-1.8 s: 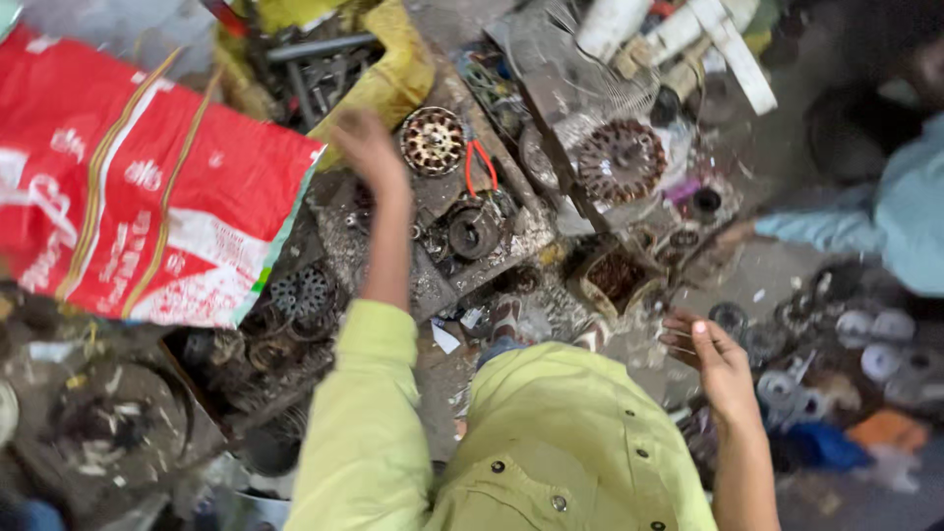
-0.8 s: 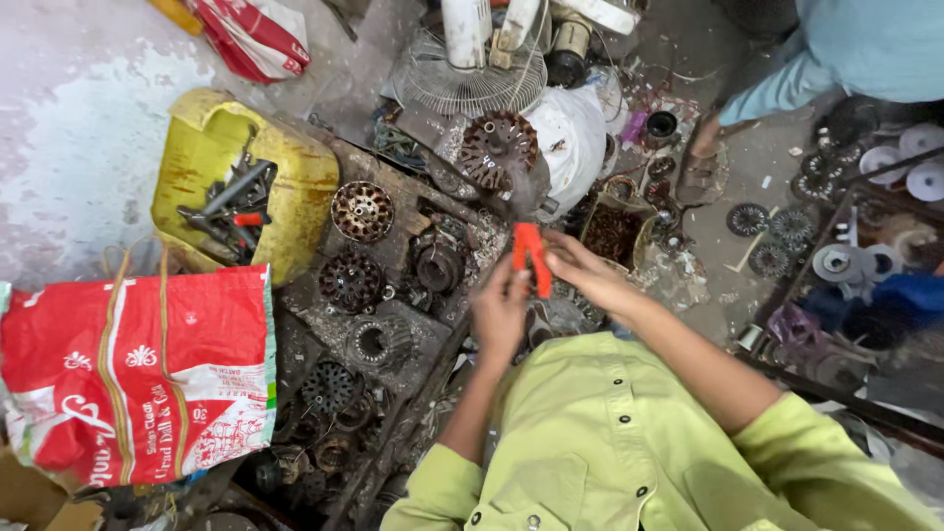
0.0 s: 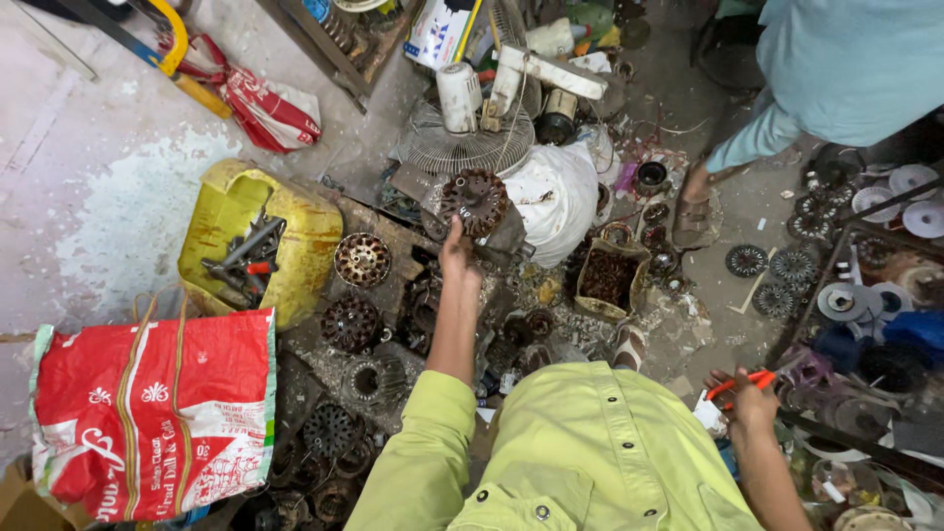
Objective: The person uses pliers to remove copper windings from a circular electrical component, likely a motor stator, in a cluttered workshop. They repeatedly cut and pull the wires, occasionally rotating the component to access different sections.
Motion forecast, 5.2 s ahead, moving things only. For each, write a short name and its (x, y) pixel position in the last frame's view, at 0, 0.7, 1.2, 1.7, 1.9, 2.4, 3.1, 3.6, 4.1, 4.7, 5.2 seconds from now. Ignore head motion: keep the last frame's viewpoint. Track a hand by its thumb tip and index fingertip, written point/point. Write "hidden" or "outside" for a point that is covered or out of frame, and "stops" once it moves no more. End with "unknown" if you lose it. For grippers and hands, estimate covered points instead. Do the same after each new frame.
orange-handled pliers: (755, 381) (725, 341) (642, 317) (640, 317) (610, 312) (543, 274) (530, 261) (520, 254) (508, 273) (591, 313) (636, 329)
round copper-wound motor stator: (474, 204) (453, 219) (458, 227) (450, 219) (459, 225) (459, 224) (451, 226) (452, 229) (461, 228) stops
left hand: (455, 217)/(467, 222) (459, 244)/(463, 222) (458, 196)/(440, 180) (430, 216)/(424, 225) (436, 218)/(425, 224) (464, 188)/(449, 185) (462, 190)/(454, 193) (464, 191)/(456, 194) (467, 195)/(457, 196) (464, 203)/(453, 201) (461, 201)/(449, 198)
right hand: (740, 363)/(740, 363) (712, 338)/(714, 331) (641, 319)/(634, 318) (636, 322)/(631, 324) (607, 317)/(604, 319) (547, 284)/(549, 280) (538, 269)/(535, 259) (532, 266)/(531, 269) (508, 284)/(507, 289) (591, 318)/(591, 307) (622, 333)/(623, 332)

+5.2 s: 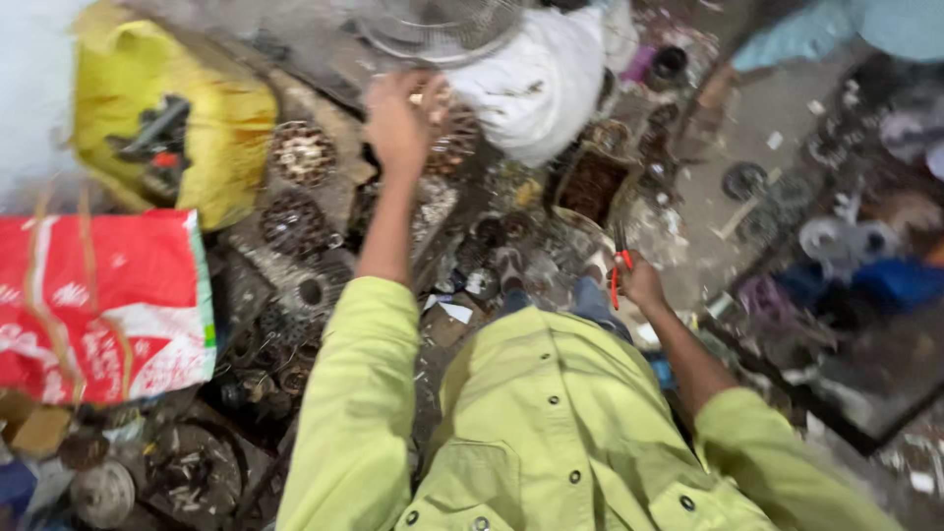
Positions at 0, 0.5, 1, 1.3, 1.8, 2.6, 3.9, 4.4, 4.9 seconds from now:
orange-handled pliers: (621, 260) (502, 198) (492, 208) (480, 194) (621, 285) (507, 196) (567, 232) (599, 240) (499, 207)
right hand: (606, 259)/(607, 257) (503, 207)/(510, 202) (488, 207)/(482, 215) (478, 206)/(478, 200) (608, 285)/(615, 279) (506, 208)/(512, 203) (576, 247)/(575, 236) (592, 240)/(593, 240) (500, 216)/(505, 212)

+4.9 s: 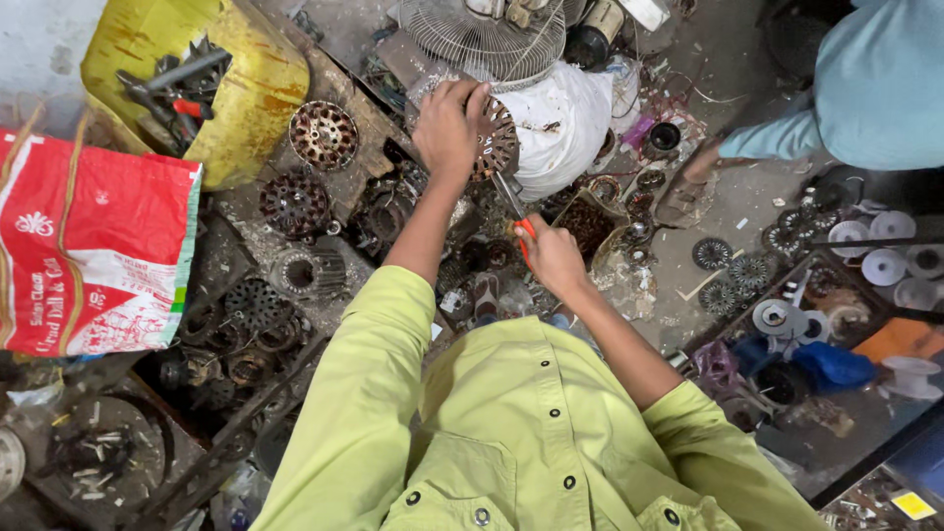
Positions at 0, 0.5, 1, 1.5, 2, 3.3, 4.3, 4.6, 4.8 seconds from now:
orange-handled pliers: (521, 220) (515, 210) (494, 210) (620, 339) (559, 255) (504, 215) (641, 340) (577, 270) (538, 233)
right hand: (521, 229)/(525, 226) (510, 223)/(512, 225) (490, 208)/(494, 197) (612, 322)/(612, 321) (562, 261)/(564, 261) (507, 218)/(501, 230) (626, 334)/(631, 335) (576, 270)/(573, 271) (536, 239)/(534, 241)

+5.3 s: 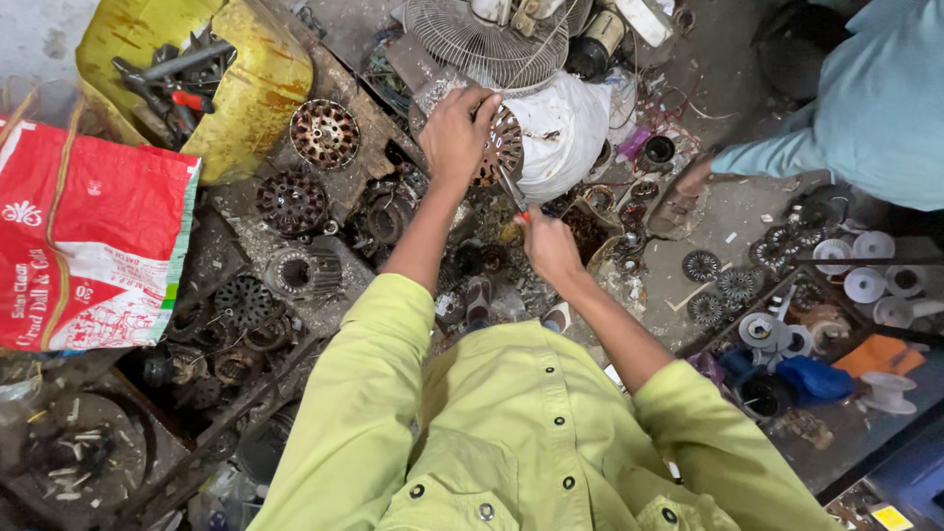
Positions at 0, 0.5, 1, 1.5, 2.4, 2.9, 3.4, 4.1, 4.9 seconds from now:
orange-handled pliers: (519, 209) (501, 223) (625, 358) (538, 252) (511, 243) (582, 281) (604, 287) (532, 227) (513, 233)
round copper-wound motor stator: (485, 145) (483, 160) (493, 149) (491, 158) (494, 160) (494, 154) (497, 163) (493, 159) (499, 168)
left hand: (496, 106)/(487, 103) (490, 112)/(483, 107) (490, 112)/(481, 106) (504, 115)/(493, 107) (501, 116)/(493, 113) (500, 104)/(484, 99) (500, 123)/(485, 108) stops
right hand: (526, 227)/(527, 226) (499, 219)/(501, 216) (610, 360)/(615, 356) (544, 260)/(548, 259) (509, 234)/(501, 242) (584, 294)/(582, 279) (600, 288)/(598, 286) (542, 253)/(536, 245) (515, 236)/(512, 228)

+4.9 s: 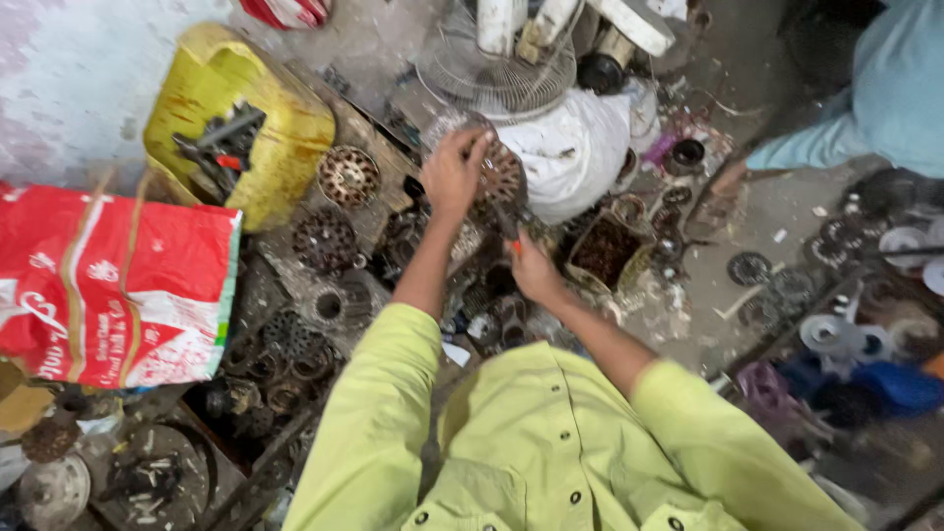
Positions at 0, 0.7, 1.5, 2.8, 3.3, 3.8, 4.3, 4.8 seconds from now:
orange-handled pliers: (513, 239) (651, 330) (528, 250) (523, 254) (517, 244) (524, 257) (586, 285) (659, 319)
left hand: (487, 136)/(478, 132) (484, 129)/(472, 126) (489, 130)/(483, 128) (488, 133)/(481, 129) (488, 133)/(482, 131) (485, 133)/(478, 128) (490, 129)/(478, 124) (454, 126)/(443, 124)
right hand: (515, 242)/(511, 235) (642, 328)/(642, 327) (531, 257)/(532, 252) (517, 259)/(527, 260) (519, 255)/(530, 254) (519, 246)/(513, 259) (586, 292)/(585, 279) (637, 307)/(635, 306)

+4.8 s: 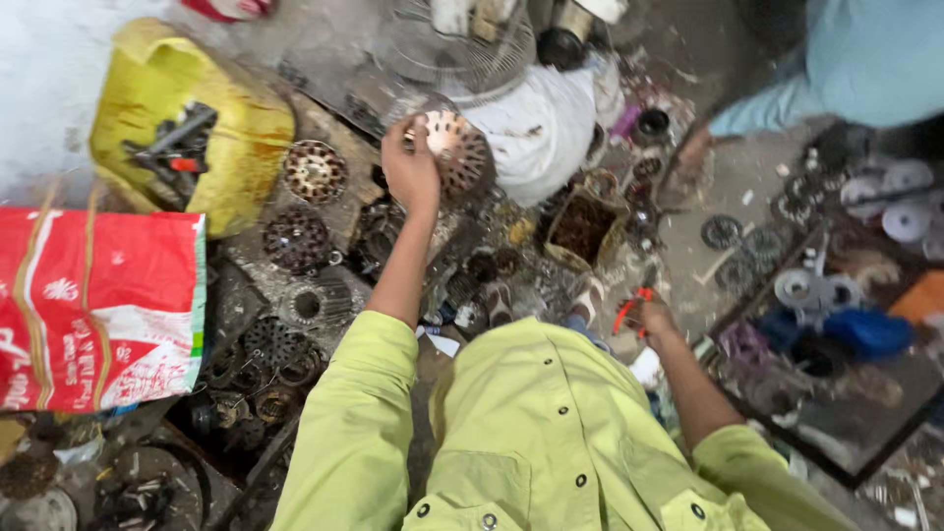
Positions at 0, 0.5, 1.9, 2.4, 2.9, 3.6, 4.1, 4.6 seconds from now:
orange-handled pliers: (640, 298) (507, 229) (628, 333) (554, 266) (508, 218) (550, 254) (678, 405) (667, 355)
round copper-wound motor stator: (448, 152) (450, 157) (449, 157) (450, 167) (449, 164) (457, 164) (456, 155) (455, 173)
left hand: (420, 119)/(409, 117) (452, 113)/(447, 114) (445, 110)/(435, 110) (445, 121)/(438, 119) (445, 117)/(439, 118) (454, 117)/(445, 117) (443, 112)/(434, 118) (462, 165)/(462, 150)
right hand: (617, 287)/(616, 287) (510, 239)/(516, 238) (623, 312)/(628, 301) (555, 269)/(560, 264) (505, 226)/(506, 228) (554, 258)/(549, 249) (673, 356)/(666, 364) (659, 330)/(648, 330)

